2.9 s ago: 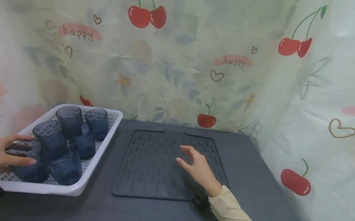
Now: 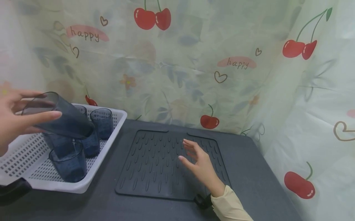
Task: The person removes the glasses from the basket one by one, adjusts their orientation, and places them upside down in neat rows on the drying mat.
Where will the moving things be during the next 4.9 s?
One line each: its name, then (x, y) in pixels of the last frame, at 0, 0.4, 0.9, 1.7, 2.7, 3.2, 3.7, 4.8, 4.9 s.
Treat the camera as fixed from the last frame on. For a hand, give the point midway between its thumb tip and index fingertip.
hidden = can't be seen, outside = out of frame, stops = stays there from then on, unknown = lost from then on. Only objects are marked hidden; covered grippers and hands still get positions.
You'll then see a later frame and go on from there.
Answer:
translucent blue glass: (58, 116) (83, 120) (110, 125) (142, 136) (154, 143) (157, 144) (158, 146) (174, 160) (175, 160)
left hand: (55, 101) (80, 108) (104, 114) (134, 126) (146, 132) (149, 134) (149, 135) (154, 157) (153, 159)
right hand: (181, 147) (182, 146) (183, 145) (180, 145) (172, 148) (170, 148) (170, 148) (184, 143) (183, 144)

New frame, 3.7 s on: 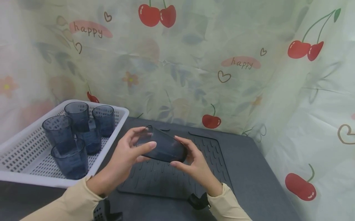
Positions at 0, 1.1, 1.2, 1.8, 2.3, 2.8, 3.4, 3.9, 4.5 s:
translucent blue glass: (161, 145) (177, 160) (178, 160) (184, 151) (195, 141) (199, 133) (199, 129) (202, 130) (207, 134)
left hand: (152, 134) (156, 156) (155, 158) (151, 178) stops
right hand: (173, 148) (187, 143) (186, 144) (190, 137) (200, 127) (204, 120) (202, 117) (204, 118) (208, 122)

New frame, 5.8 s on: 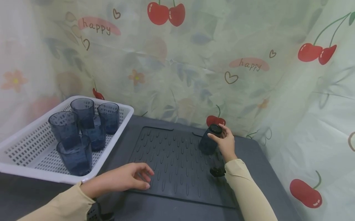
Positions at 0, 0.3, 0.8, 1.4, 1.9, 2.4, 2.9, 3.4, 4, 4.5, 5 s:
left hand: (153, 179) (154, 179) (155, 178) (156, 178) (152, 165) (136, 148) (99, 130) (80, 124) (84, 130) (85, 131) (84, 133)

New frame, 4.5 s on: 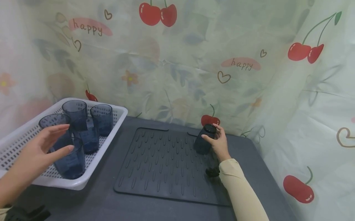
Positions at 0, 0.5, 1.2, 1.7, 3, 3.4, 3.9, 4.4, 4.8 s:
translucent blue glass: (69, 160) (69, 160) (69, 160) (70, 158) (70, 158) (69, 158) (70, 158) (68, 153) (62, 145)
left hand: (77, 133) (75, 135) (75, 140) (75, 143) (76, 144) (77, 144) (76, 145) (74, 141) (67, 133)
right hand: (207, 128) (207, 128) (207, 128) (207, 128) (207, 128) (208, 129) (208, 125) (212, 122) (216, 123)

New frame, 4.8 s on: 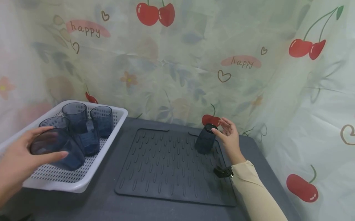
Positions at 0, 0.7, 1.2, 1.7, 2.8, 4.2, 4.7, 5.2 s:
translucent blue glass: (58, 149) (64, 134) (86, 131) (108, 137) (140, 146) (152, 154) (156, 155) (163, 157)
left hand: (67, 136) (63, 125) (84, 125) (104, 130) (138, 137) (149, 145) (148, 147) (148, 155)
right hand: (216, 122) (209, 126) (201, 128) (191, 132) (170, 149) (163, 158) (168, 157) (177, 151)

